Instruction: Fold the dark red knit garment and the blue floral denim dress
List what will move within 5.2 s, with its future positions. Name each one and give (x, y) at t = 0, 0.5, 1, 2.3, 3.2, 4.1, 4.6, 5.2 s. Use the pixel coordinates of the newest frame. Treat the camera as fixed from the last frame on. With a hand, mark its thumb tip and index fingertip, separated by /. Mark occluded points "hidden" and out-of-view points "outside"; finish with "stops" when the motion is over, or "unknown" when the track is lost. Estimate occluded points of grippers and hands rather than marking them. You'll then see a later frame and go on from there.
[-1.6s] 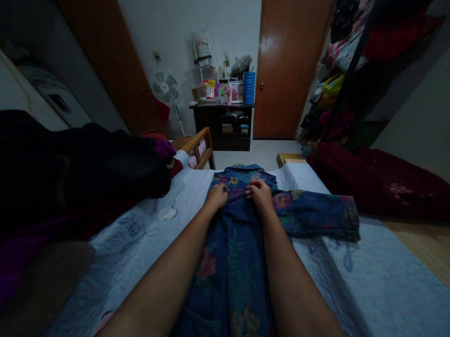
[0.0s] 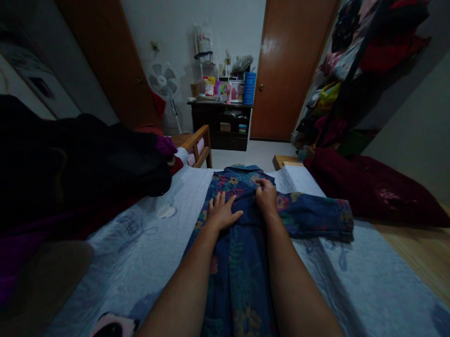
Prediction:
blue floral denim dress: (243, 234) (246, 236) (250, 239) (250, 241) (253, 246) (253, 251) (251, 258) (253, 259)
left hand: (242, 211)/(235, 196) (244, 213)/(235, 197) (245, 213)/(235, 197) (247, 211)/(235, 195) (228, 195)/(232, 192) (243, 214)/(240, 205) (236, 216)/(238, 205) (239, 233)/(248, 223)
right hand: (260, 188)/(255, 183) (267, 193)/(265, 186) (275, 196)/(275, 191) (323, 200)/(328, 204) (360, 210)/(355, 217) (351, 234)/(353, 228) (355, 253)/(370, 232) (283, 203)/(278, 201)

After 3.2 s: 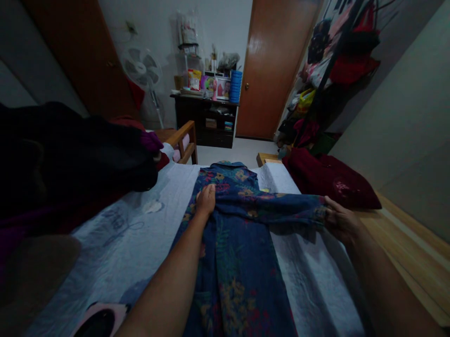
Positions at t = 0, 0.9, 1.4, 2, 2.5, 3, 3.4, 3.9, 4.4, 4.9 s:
blue floral denim dress: (236, 233) (237, 237) (235, 243) (236, 243) (235, 238) (238, 239) (237, 241) (234, 240) (233, 237) (232, 236)
left hand: (214, 189)/(218, 187) (228, 206)/(225, 199) (222, 208)/(223, 198) (224, 222)/(232, 213) (228, 219)/(235, 214) (230, 213)/(231, 215) (230, 215)/(228, 203) (213, 212)/(213, 203) (212, 214)/(218, 210) (206, 212)/(211, 202)
right hand: (319, 198)/(316, 203) (312, 216)/(315, 212) (314, 230)/(326, 215) (262, 194)/(259, 193) (259, 191)/(258, 190) (244, 197)/(245, 189) (242, 203)/(248, 194) (238, 206)/(241, 197) (226, 199)/(228, 189) (224, 199)/(225, 190)

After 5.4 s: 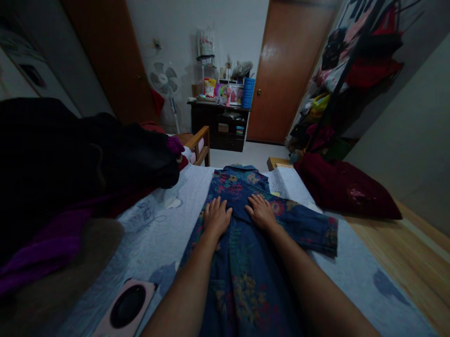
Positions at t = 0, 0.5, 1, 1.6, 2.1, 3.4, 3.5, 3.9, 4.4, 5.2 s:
blue floral denim dress: (245, 238) (248, 242) (246, 244) (245, 249) (246, 253) (243, 260) (243, 261) (235, 273) stops
left hand: (230, 209)/(226, 201) (230, 210)/(225, 201) (230, 210)/(226, 202) (230, 210)/(226, 203) (225, 207)/(225, 200) (226, 257)/(226, 254) (226, 269)/(226, 255) (205, 292)/(211, 260) (199, 309)/(198, 261) (188, 334)/(195, 289)
right hand: (245, 207)/(247, 199) (253, 215)/(255, 204) (299, 208)/(298, 201) (315, 222)/(318, 211) (321, 220)/(318, 219) (228, 296)/(220, 288) (224, 303)/(217, 296) (244, 273)/(241, 275) (244, 260)/(247, 245) (230, 320)/(227, 283)

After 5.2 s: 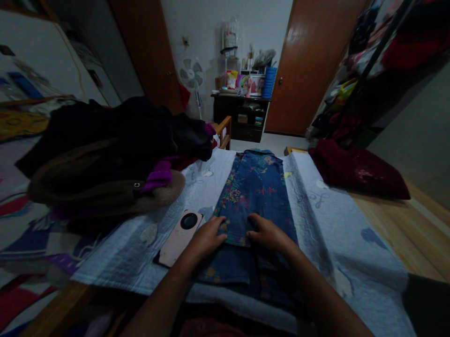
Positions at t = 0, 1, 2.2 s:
left hand: (224, 236)/(227, 218) (247, 222)/(243, 205) (239, 188)/(239, 176)
right hand: (249, 233)/(247, 219) (247, 200)/(243, 189) (245, 185)/(241, 177)

